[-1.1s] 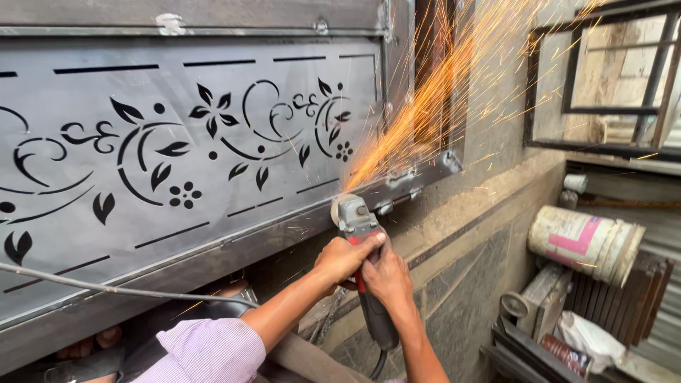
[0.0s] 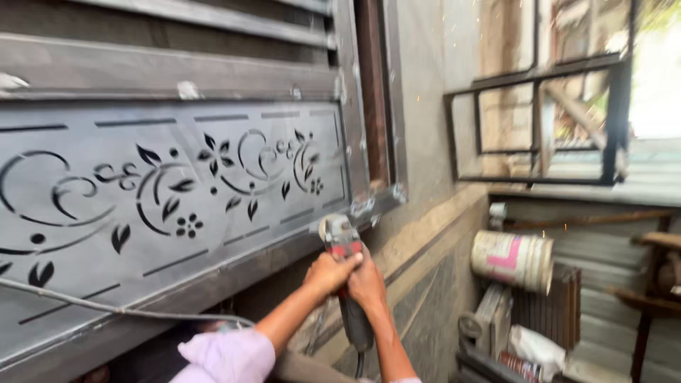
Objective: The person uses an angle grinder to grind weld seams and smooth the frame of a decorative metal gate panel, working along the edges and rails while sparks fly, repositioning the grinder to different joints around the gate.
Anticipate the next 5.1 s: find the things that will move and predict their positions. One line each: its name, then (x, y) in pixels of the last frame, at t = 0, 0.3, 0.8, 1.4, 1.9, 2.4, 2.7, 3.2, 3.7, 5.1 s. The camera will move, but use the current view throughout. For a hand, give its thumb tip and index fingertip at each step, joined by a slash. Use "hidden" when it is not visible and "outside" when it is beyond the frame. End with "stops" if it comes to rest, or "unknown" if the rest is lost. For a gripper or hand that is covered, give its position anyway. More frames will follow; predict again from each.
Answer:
corded angle grinder: (348, 279) (420, 274) (379, 201) (330, 134) (316, 110) (332, 125) (337, 126) (336, 128) (335, 131) (336, 125)
left hand: (366, 251)/(350, 267) (433, 258)/(417, 271) (388, 179)/(387, 190) (356, 116)/(344, 127) (330, 69)/(317, 69) (342, 93)/(331, 129) (343, 92)/(335, 125) (343, 95)/(326, 125) (343, 100)/(332, 131) (345, 91)/(340, 110)
right hand: (348, 258)/(357, 240) (414, 256)/(431, 233) (380, 189)/(382, 163) (326, 131)/(337, 108) (311, 93)/(318, 72) (328, 106)/(332, 82) (330, 106)/(336, 84) (328, 112)/(335, 85) stops

